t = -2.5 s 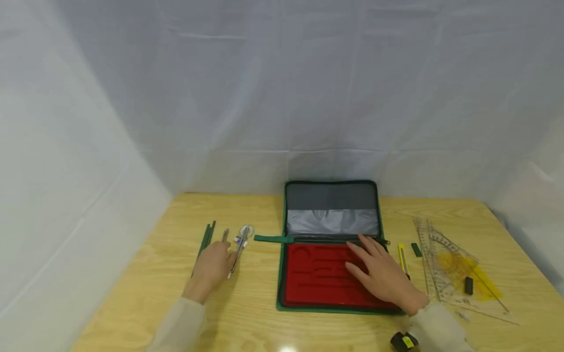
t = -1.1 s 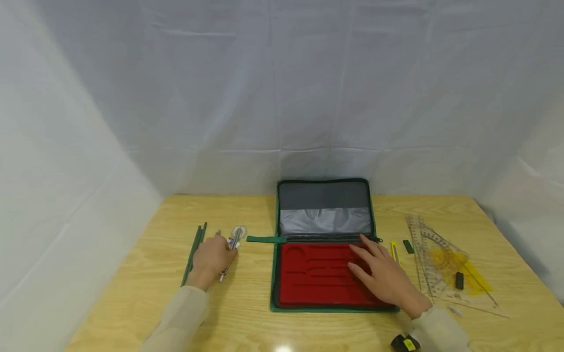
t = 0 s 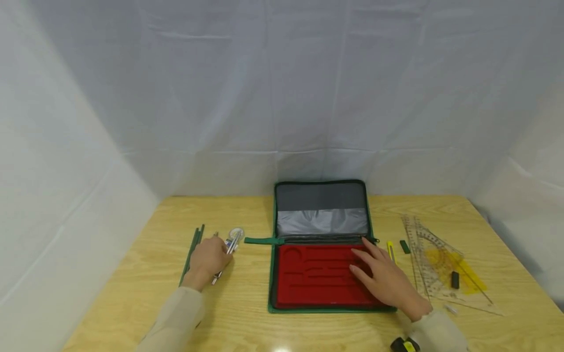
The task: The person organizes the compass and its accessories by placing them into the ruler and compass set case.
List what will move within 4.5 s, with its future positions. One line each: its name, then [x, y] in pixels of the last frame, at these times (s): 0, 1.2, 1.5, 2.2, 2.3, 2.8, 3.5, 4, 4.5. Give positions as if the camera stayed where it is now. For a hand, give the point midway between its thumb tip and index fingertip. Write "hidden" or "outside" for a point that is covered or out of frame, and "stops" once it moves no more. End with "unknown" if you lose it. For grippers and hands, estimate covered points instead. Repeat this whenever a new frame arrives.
silver drafting divider: [227, 257] [274, 247] [298, 243] [323, 248] [326, 249] [338, 255] [339, 265] [346, 269] [338, 269]
left hand: [224, 253] [269, 247] [290, 246] [320, 247] [320, 244] [328, 250] [329, 261] [334, 267] [315, 268]
right hand: [342, 256] [354, 255] [358, 256] [365, 257] [365, 257] [366, 258] [366, 257] [359, 260] [343, 273]

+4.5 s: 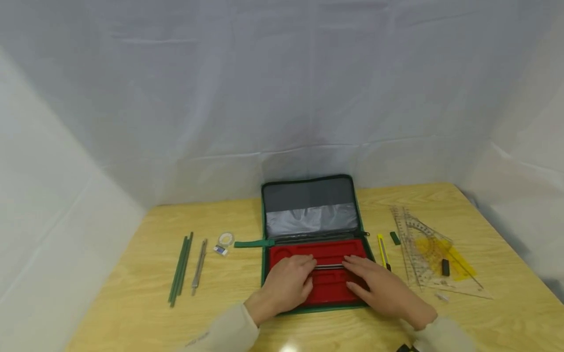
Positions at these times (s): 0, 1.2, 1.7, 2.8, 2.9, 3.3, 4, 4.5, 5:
left hand: [306, 267] [310, 285] [313, 286] [313, 283] [314, 283] [284, 274] [201, 263] stops
right hand: [334, 271] [331, 284] [329, 281] [329, 275] [330, 274] [333, 267] [319, 266] [322, 266] [326, 266]

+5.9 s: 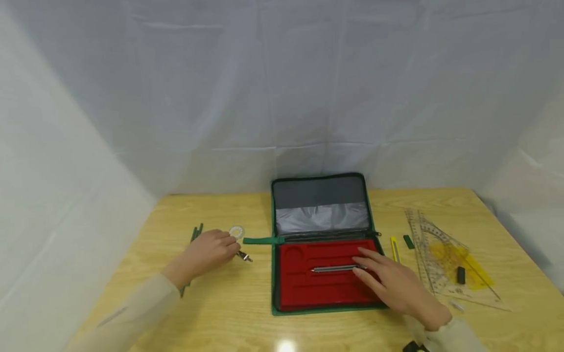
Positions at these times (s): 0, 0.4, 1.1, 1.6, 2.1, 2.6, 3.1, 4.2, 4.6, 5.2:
silver drawing compass: [234, 250] [289, 250] [343, 253] [348, 253] [348, 255] [345, 258] [340, 259] stops
left hand: [229, 249] [282, 250] [334, 254] [340, 255] [342, 256] [332, 254] [314, 258] stops
right hand: [343, 263] [354, 260] [373, 261] [370, 260] [368, 262] [363, 266] [347, 263] [339, 263] [338, 259] [339, 255]

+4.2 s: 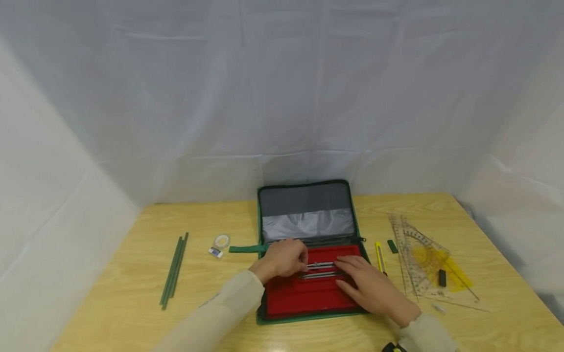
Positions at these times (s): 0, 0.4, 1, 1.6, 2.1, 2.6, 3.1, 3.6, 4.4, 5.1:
left hand: [298, 266] [299, 265] [298, 264] [294, 271] [307, 277] [311, 277] [309, 279] [307, 280] [306, 283] [264, 259]
right hand: [325, 269] [325, 265] [325, 261] [327, 268] [326, 278] [322, 282] [324, 280] [326, 274] [321, 277] [314, 267]

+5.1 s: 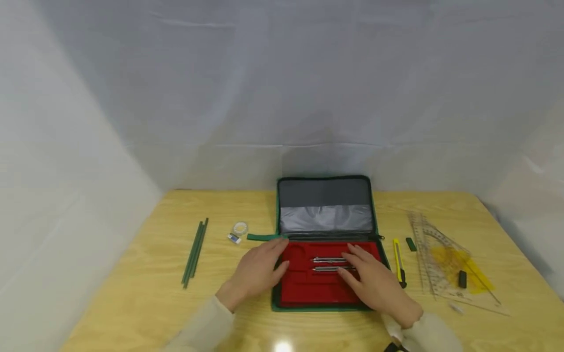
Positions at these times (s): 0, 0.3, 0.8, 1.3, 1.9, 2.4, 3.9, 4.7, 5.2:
white eraser with blue sleeve: [234, 239] [234, 239] [237, 240] [237, 241] [234, 241] [276, 248] [297, 275] stops
left hand: [281, 249] [250, 243] [231, 241] [232, 239] [230, 240] [270, 247] [286, 280] [289, 283] [270, 253]
right hand: [330, 260] [319, 257] [309, 256] [307, 256] [312, 253] [320, 253] [296, 287] [294, 289] [301, 274]

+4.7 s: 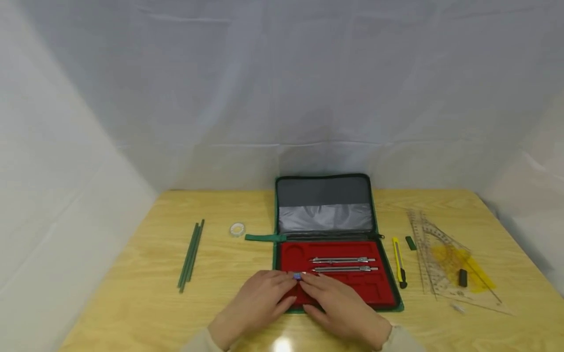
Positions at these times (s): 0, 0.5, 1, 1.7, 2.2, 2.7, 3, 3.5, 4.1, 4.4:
small roll of tape: [237, 229] [237, 229] [240, 229] [238, 230] [258, 230] [294, 251] stops
left hand: [289, 285] [269, 254] [238, 232] [238, 231] [257, 228] [292, 247] [293, 249] [280, 260] stops
right hand: [294, 291] [301, 276] [299, 271] [303, 269] [306, 267] [309, 268] unknown

